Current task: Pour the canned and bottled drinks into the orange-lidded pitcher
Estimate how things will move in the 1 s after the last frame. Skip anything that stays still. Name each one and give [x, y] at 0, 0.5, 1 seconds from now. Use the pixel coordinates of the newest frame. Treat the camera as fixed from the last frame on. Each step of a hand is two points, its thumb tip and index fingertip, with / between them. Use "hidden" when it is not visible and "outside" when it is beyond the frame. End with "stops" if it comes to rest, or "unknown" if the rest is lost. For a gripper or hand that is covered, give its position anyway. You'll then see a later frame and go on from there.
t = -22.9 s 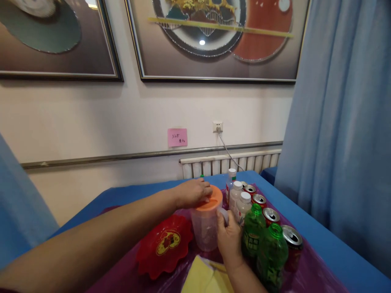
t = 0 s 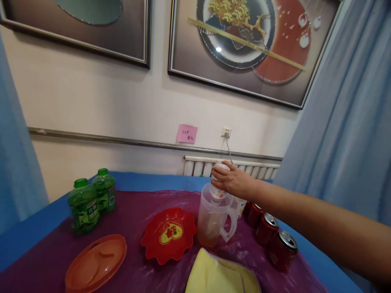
clear bottle with white and pink label: [219, 181] [227, 186] [240, 198]
right hand: [219, 184]/[214, 183] [236, 184]/[226, 179] [240, 211]/[242, 191]

